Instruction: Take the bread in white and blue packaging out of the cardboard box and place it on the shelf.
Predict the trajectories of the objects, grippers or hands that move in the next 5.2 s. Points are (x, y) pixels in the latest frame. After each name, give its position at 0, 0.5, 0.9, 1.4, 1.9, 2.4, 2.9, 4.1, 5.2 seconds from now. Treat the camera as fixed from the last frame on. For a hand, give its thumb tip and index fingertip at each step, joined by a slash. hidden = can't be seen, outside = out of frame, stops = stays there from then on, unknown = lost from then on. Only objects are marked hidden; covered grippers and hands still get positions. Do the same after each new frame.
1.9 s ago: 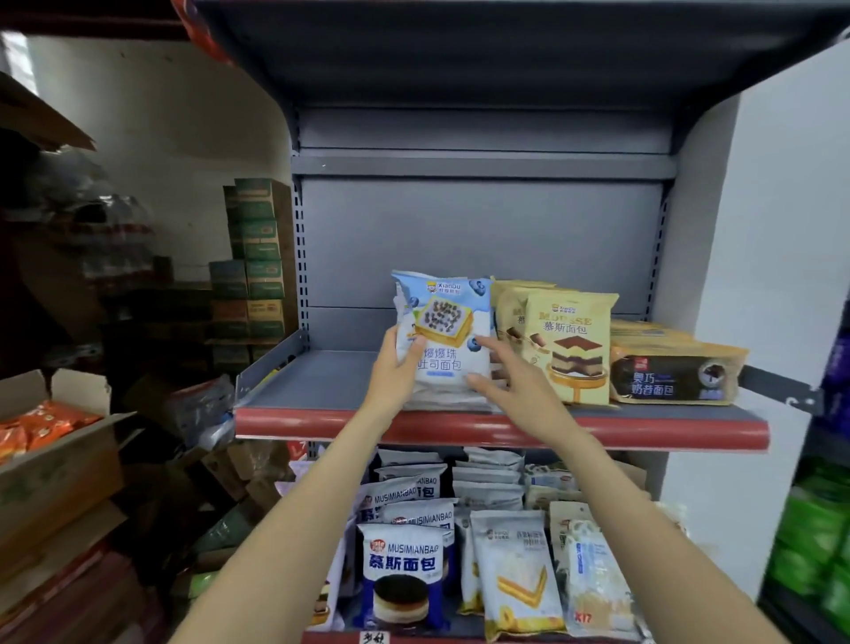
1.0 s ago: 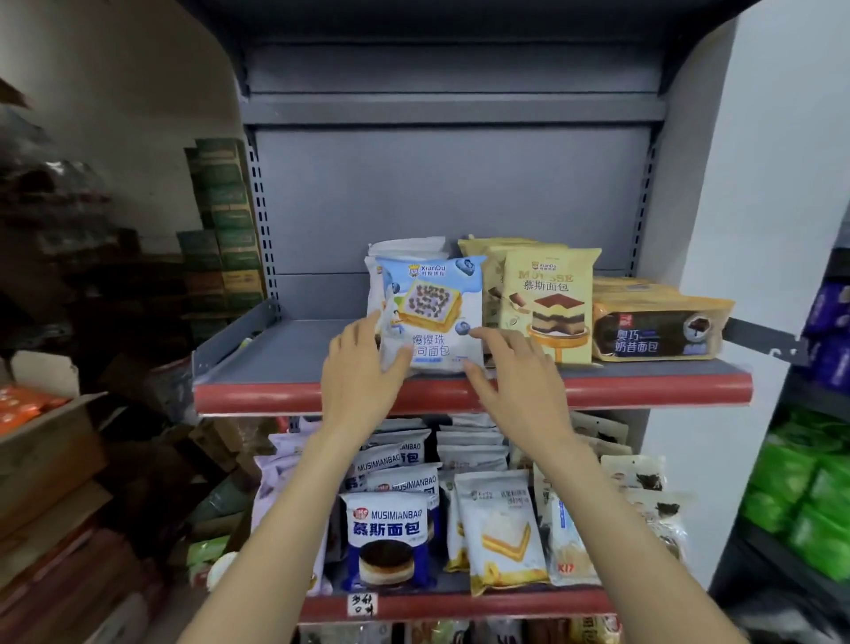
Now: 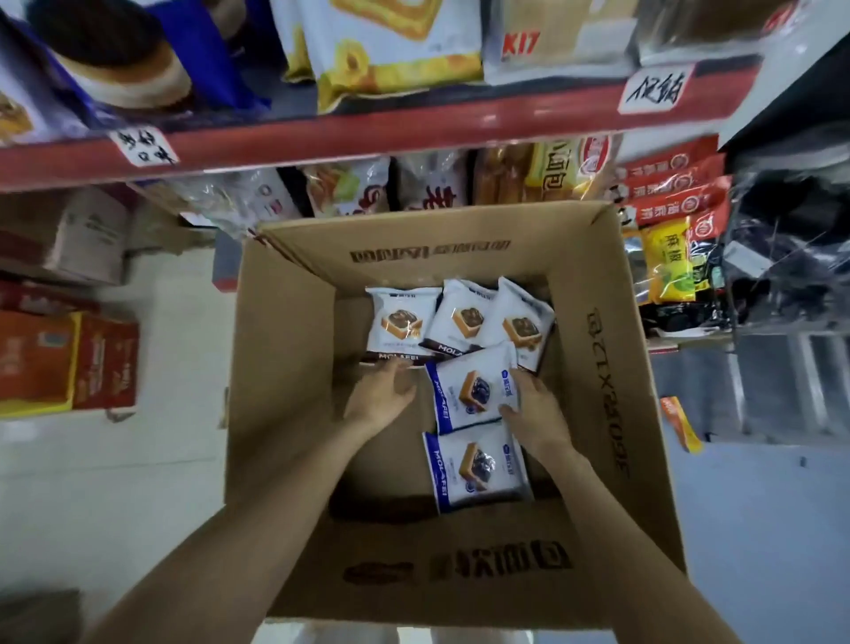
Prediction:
white and blue Molafei bread pack: (474, 388) (483, 390) (443, 389) (347, 367) outside hidden hidden hidden hidden
white and blue Molafei bread pack: (477, 466) (469, 465) (460, 461) (446, 435) hidden hidden hidden hidden hidden
left hand: (415, 386)/(411, 362) (475, 395)/(467, 345) (436, 401)/(414, 375) (343, 381)/(305, 337) outside unknown
right hand: (501, 405)/(510, 371) (480, 459)/(511, 408) (466, 440)/(482, 414) (460, 418)/(467, 368) outside unknown

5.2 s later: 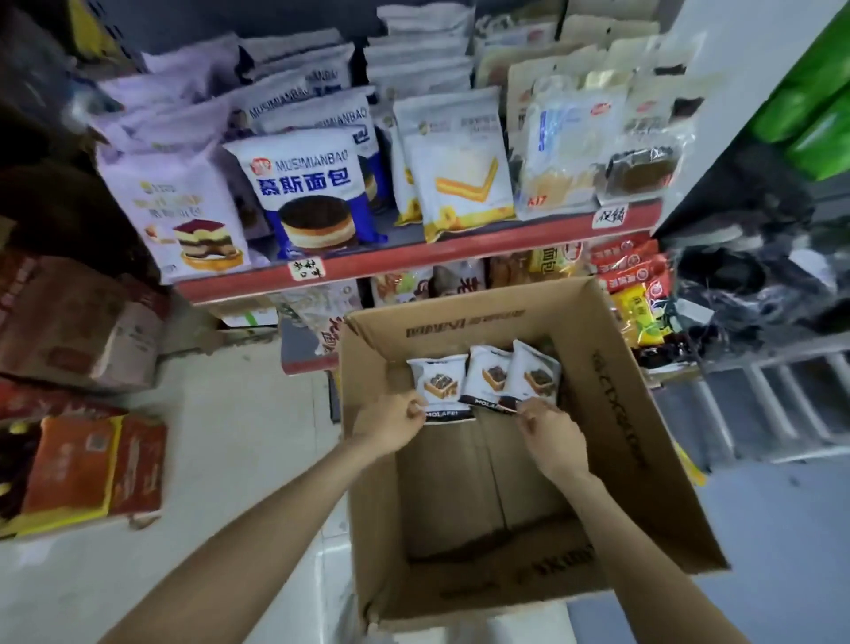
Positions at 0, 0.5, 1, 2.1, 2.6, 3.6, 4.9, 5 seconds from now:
white and brown Molafei bread pack: (441, 388) (437, 392) (434, 397) (422, 400) (226, 249) outside hidden hidden
white and brown Molafei bread pack: (534, 377) (534, 371) (518, 392) (523, 402) (375, 292) outside outside outside
left hand: (423, 409)/(426, 401) (438, 397)/(429, 376) (443, 407)/(418, 370) (411, 399)/(390, 353) (95, 268)/outside outside outside (133, 214)/(170, 215)
right hand: (524, 413)/(520, 407) (515, 385)/(525, 378) (510, 398)/(522, 380) (526, 409)/(561, 362) (375, 297)/(428, 132) unknown

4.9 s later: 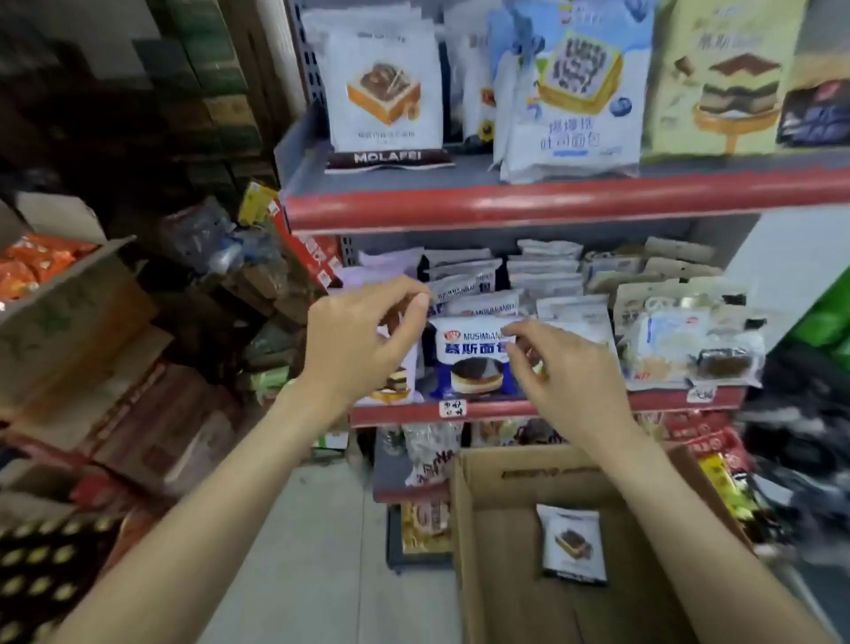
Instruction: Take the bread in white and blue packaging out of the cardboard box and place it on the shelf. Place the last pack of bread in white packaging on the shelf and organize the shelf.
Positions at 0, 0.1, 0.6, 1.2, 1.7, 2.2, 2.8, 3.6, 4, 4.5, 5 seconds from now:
white and brown Molafei bread pack: (572, 543) (572, 543) (572, 543) (573, 547) (566, 537) (571, 553) (550, 422) (368, 104) (358, 110) stops
left hand: (423, 287)/(433, 296) (470, 381)/(479, 382) (483, 548)/(453, 530) (476, 541)/(460, 523) (479, 545)/(462, 526) (476, 543)/(459, 525) (467, 459)/(466, 437) (329, 178)/(275, 121) (330, 193)/(283, 130) (421, 88)/(435, 78) (822, 104)/(843, 45)
right hand: (508, 344)/(503, 332) (558, 426)/(547, 410) (616, 563)/(615, 555) (564, 567)/(594, 552) (566, 552)/(595, 530) (582, 564)/(597, 537) (582, 420)/(573, 347) (383, 160)/(404, 41) (373, 161)/(379, 76) (513, 180)/(500, 180) outside

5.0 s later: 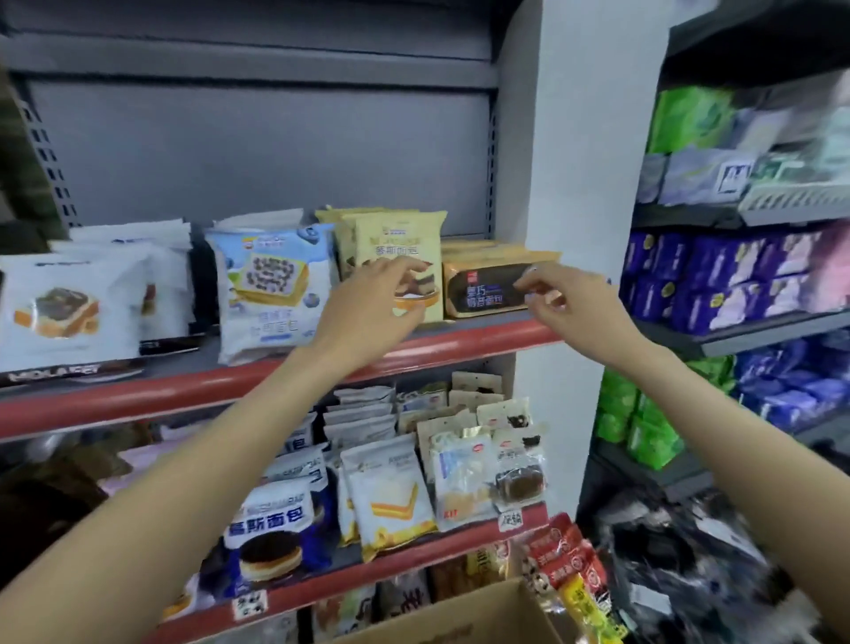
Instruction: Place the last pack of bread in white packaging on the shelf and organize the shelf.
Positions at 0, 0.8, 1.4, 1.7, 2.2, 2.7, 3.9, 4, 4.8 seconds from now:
black and orange bread pack: (497, 284) (499, 279) (515, 280) (502, 282) (512, 280) stops
left hand: (422, 297)/(425, 261) (508, 283)/(481, 244) (518, 281)/(487, 239) (516, 280)/(491, 244) (520, 289)/(500, 239) (524, 281)/(500, 244) (440, 250)/(446, 213) (426, 277)/(414, 229) (419, 307)/(379, 228)
right hand: (529, 297)/(516, 284) (512, 296)/(487, 240) (530, 283)/(512, 231) (519, 285)/(499, 247) (474, 240)/(453, 237) (465, 245)/(449, 246) (541, 215)/(525, 187) (517, 234)/(499, 192) (402, 254)/(399, 208)

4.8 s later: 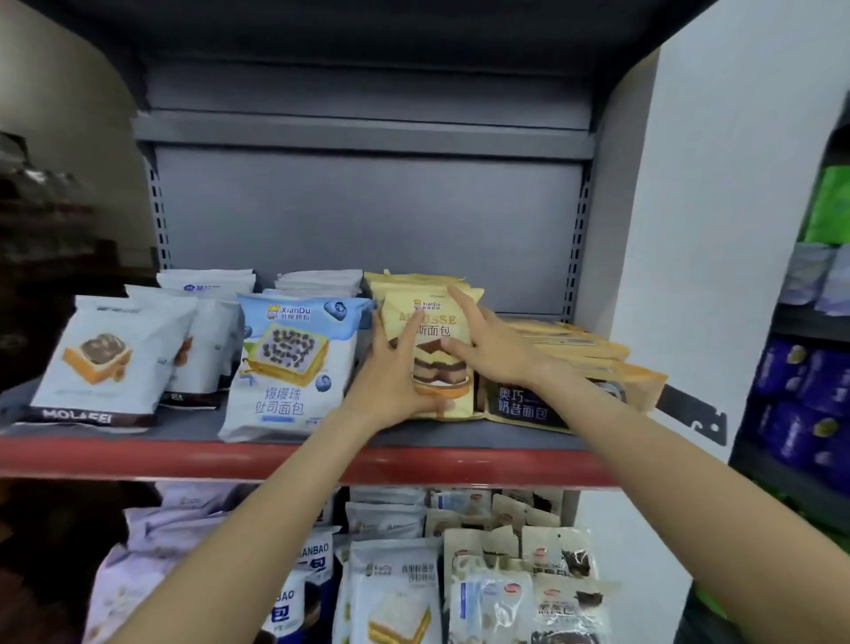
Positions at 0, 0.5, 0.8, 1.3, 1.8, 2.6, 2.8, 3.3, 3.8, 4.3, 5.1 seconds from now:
left hand: (452, 403)/(422, 305) (456, 403)/(424, 302) (449, 396)/(420, 299) (448, 371)/(405, 285) (461, 368)/(444, 274) (459, 373)/(451, 280) (458, 374)/(451, 281) (461, 373)/(457, 282) (447, 369)/(396, 276) (441, 391)/(392, 294) (211, 456)/(221, 431)
right hand: (441, 339)/(450, 285) (492, 340)/(492, 317) (434, 330)/(455, 270) (418, 336)/(446, 273) (466, 267)/(457, 257) (435, 271)/(420, 275) (440, 275)/(425, 268) (457, 273)/(439, 270) (462, 292)/(487, 243) (435, 350)/(459, 261) (377, 431)/(361, 398)

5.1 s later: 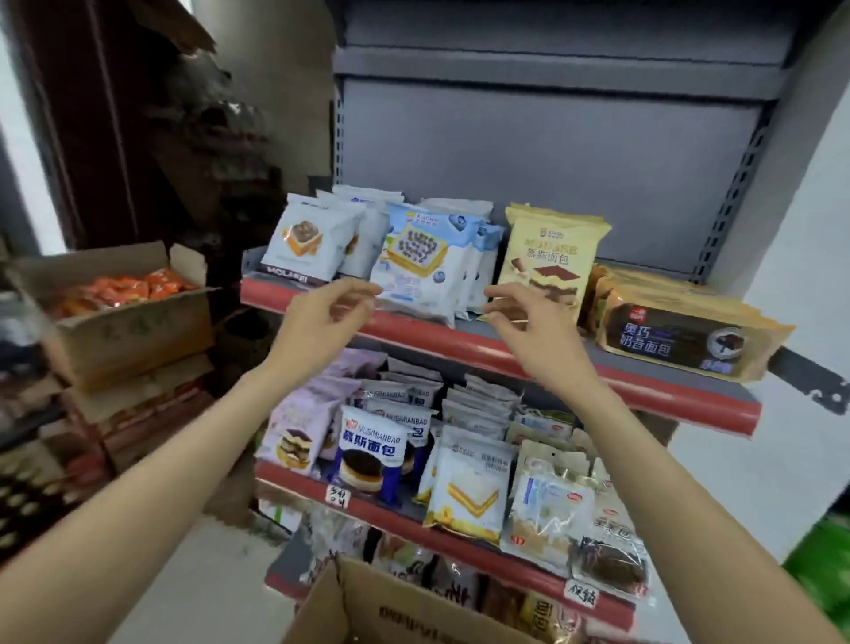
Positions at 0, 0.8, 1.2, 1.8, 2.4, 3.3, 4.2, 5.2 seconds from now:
left hand: (376, 301)/(384, 287) (408, 293)/(397, 214) (409, 296)/(384, 210) (412, 286)/(380, 195) (389, 214)/(387, 176) (421, 211)/(428, 210) (422, 217)/(424, 221) (420, 257)/(393, 204)
right hand: (489, 312)/(481, 288) (402, 253)/(462, 224) (399, 264)/(445, 229) (418, 256)/(460, 219) (464, 200)/(490, 161) (471, 213)/(467, 214) (465, 220)/(464, 221) (414, 263)/(473, 212)

